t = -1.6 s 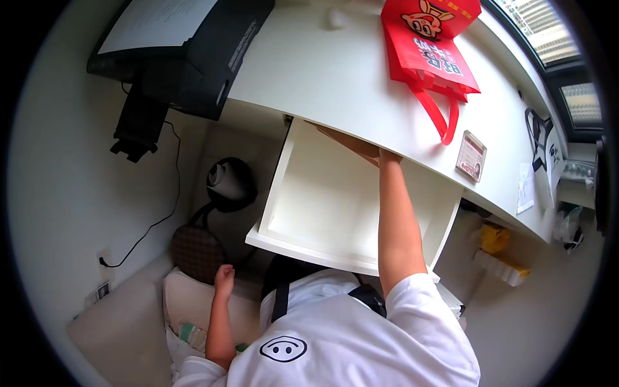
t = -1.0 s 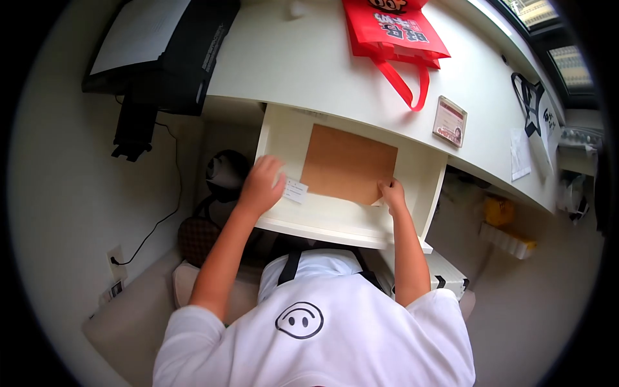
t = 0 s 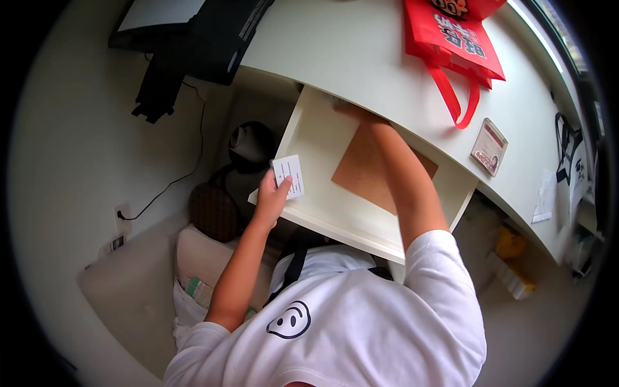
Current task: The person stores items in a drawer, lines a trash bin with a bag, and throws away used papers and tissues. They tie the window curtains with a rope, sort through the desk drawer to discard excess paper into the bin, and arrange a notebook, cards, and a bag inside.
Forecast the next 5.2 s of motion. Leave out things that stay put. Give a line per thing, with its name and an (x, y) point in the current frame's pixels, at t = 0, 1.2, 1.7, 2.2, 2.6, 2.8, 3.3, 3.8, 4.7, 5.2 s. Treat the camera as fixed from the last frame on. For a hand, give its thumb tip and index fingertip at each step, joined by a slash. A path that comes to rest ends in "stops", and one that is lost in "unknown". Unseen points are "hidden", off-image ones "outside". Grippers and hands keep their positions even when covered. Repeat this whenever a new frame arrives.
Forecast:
laminated white and blue ID card: (288, 177) (328, 167) (364, 175) (375, 196) (403, 260) (417, 277) (404, 227) (372, 175) hidden hidden
white printed form card: (340, 103) (518, 158) (493, 149) stops
left hand: (289, 178)/(289, 168) (328, 166)/(330, 158) (358, 178)/(365, 164) (334, 159)/(348, 169) (342, 211)/(352, 237) (354, 232)/(357, 257) (349, 226)/(380, 161) (366, 179)/(358, 143) (348, 126)/(351, 101) (346, 118)/(346, 97)
right hand: (336, 110)/(346, 86) (518, 172)/(529, 168) (421, 175)/(429, 155) (392, 212)/(396, 211) (423, 285)/(417, 245) (437, 302)/(433, 263) (428, 265)/(431, 277) (388, 171)/(374, 158) (399, 242)/(399, 239) (402, 241)/(400, 240)

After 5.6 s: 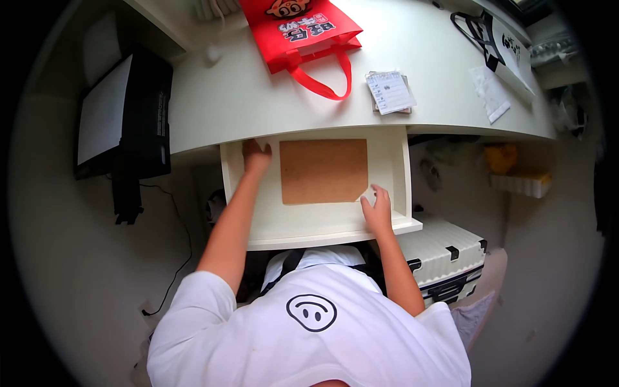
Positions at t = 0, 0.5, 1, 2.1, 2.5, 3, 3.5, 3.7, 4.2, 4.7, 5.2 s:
brown notebook: (324, 171) (327, 175) (285, 205) (119, 235) (153, 218) (152, 188) (69, 120) (95, 122) stops
white printed form card: (390, 92) (390, 92) (390, 92) (390, 92) (390, 92) (390, 92) (390, 92) (390, 92) (390, 92) (383, 87) (376, 164)
pink photo card in holder: hidden hidden hidden hidden hidden hidden hidden hidden hidden (388, 105) (340, 174)
left hand: (267, 145)/(251, 138) (292, 174)/(279, 170) (260, 210)/(267, 201) (147, 286)/(143, 242) (171, 252)/(166, 237) (163, 220)/(167, 207) (65, 150)/(67, 146) (88, 142)/(85, 146) (137, 181)/(133, 187) (250, 213)/(242, 210) (337, 177)/(336, 164)
right hand: (361, 199)/(368, 187) (358, 178)/(357, 170) (358, 197)/(349, 190) (187, 230)/(177, 205) (212, 209)/(203, 192) (210, 212)/(205, 203) (262, 220)/(254, 213) (278, 221)/(269, 213) (391, 167)/(400, 148) (379, 89)/(389, 90) (378, 164)/(370, 148)

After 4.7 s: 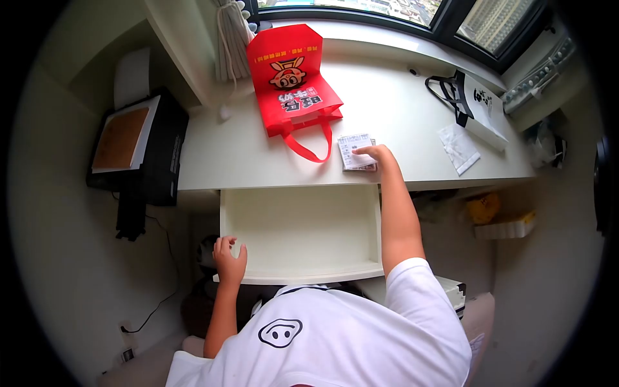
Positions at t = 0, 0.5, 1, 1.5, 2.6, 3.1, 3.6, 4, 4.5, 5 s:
white printed form card: (356, 151) (340, 208) (420, 277) (379, 256) (353, 244) stops
pink photo card in holder: (360, 166) (312, 216) (353, 245) (353, 252) hidden hidden hidden hidden hidden hidden
red cartoon tote bag: (293, 84) (293, 84) (293, 84) (293, 84) (293, 84) (298, 132) (317, 161) (330, 185) (327, 206) (285, 219)
left hand: (241, 246)/(235, 242) (310, 218)/(312, 209) (348, 241)/(347, 242) (353, 232)/(353, 239) (316, 248)/(300, 248) (233, 200)/(227, 199) (280, 152)/(271, 142) (290, 190)/(292, 176) (287, 264)/(298, 250) (255, 238)/(246, 223)
right hand: (353, 153)/(363, 154) (342, 209)/(339, 199) (423, 282)/(426, 275) (386, 260)/(391, 251) (346, 154)/(352, 137) (332, 183)/(322, 170) (369, 207)/(365, 202) (364, 201)/(349, 195) (350, 213)/(351, 207) (310, 242)/(315, 235)

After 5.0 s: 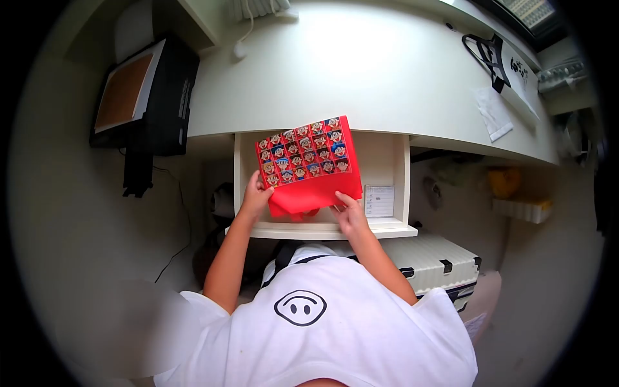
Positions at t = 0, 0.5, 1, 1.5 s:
red cartoon tote bag: (309, 166) (302, 178) (289, 178) (287, 161)
left hand: (274, 188)/(264, 170) (268, 185)/(262, 165) (308, 206)/(296, 170) (305, 181)/(292, 149)
right hand: (336, 194)/(340, 186) (322, 202)/(328, 206) (370, 190)/(375, 192) (440, 184)/(439, 187)

